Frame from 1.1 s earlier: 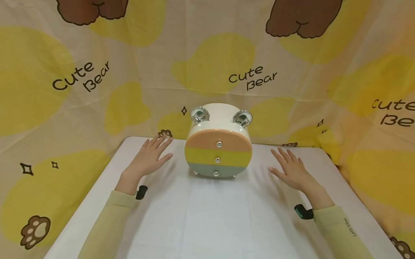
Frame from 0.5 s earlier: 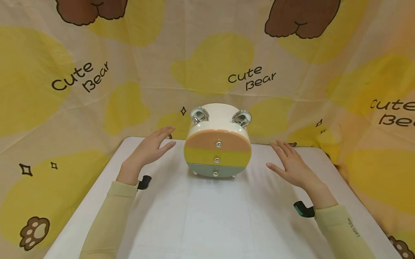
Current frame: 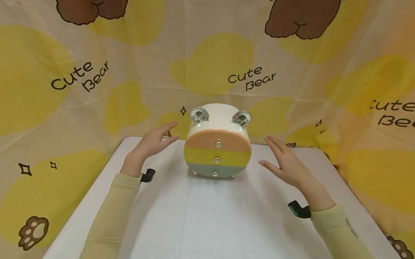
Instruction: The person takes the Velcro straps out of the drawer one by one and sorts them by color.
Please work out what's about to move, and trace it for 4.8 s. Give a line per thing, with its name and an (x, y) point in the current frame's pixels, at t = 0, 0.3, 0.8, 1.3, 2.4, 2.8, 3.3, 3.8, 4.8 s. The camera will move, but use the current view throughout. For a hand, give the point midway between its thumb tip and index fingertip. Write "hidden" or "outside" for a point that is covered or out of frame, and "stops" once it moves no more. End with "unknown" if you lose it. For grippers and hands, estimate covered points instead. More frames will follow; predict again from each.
left hand: (176, 130) (180, 128) (186, 127) (190, 128) stops
right hand: (261, 150) (254, 148) (237, 147) (221, 148) (215, 146) (216, 146) (216, 147) stops

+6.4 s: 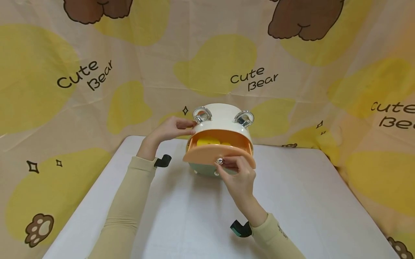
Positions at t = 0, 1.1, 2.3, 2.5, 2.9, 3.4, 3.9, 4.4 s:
orange drawer with silver knob: (219, 151) (220, 157) stops
right hand: (218, 164) (219, 174) (219, 182) (219, 183) (219, 183) (219, 183) (236, 185) (252, 167)

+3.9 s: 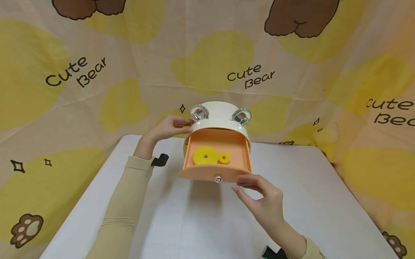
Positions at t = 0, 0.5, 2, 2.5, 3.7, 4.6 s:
small yellow Velcro roll: (224, 158) (224, 158) (224, 158) (224, 158) (220, 153) (229, 146)
right hand: (235, 184) (251, 166) (226, 150) (221, 153) (219, 154) (228, 148)

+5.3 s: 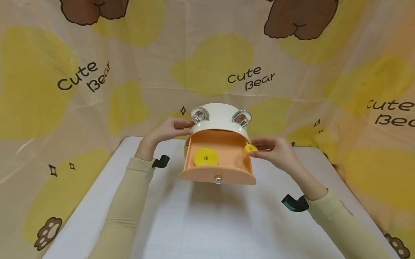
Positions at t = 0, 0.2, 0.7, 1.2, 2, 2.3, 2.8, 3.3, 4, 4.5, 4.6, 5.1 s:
small yellow Velcro roll: (251, 149) (254, 149) (261, 152) (265, 158) (267, 164) (267, 164) (268, 164) (268, 164) (264, 164) stops
right hand: (248, 148) (251, 149) (259, 151) (262, 158) (265, 163) (266, 163) (266, 162) (267, 163) (263, 163) stops

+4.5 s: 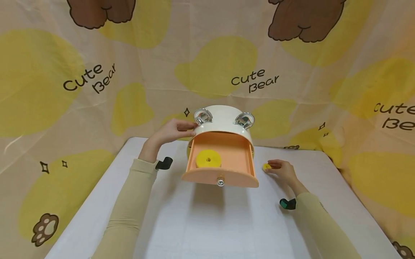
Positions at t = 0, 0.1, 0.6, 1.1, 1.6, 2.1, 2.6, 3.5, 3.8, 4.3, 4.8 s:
right hand: (265, 166) (265, 166) (266, 166) (265, 166) (270, 166) (276, 162) (279, 156) (268, 153) (262, 153) (249, 153) (233, 154)

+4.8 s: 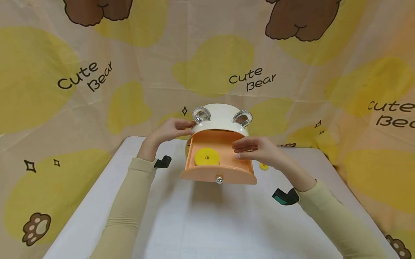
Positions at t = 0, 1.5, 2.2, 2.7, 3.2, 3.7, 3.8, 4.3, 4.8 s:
large yellow Velcro roll: (207, 157) (207, 157) (207, 157) (209, 158) (216, 155) (225, 153) (226, 153) (237, 150) (248, 149)
right hand: (232, 152) (208, 155) (207, 157) (209, 157) (217, 156) (225, 154) (226, 154) (237, 152) (249, 150)

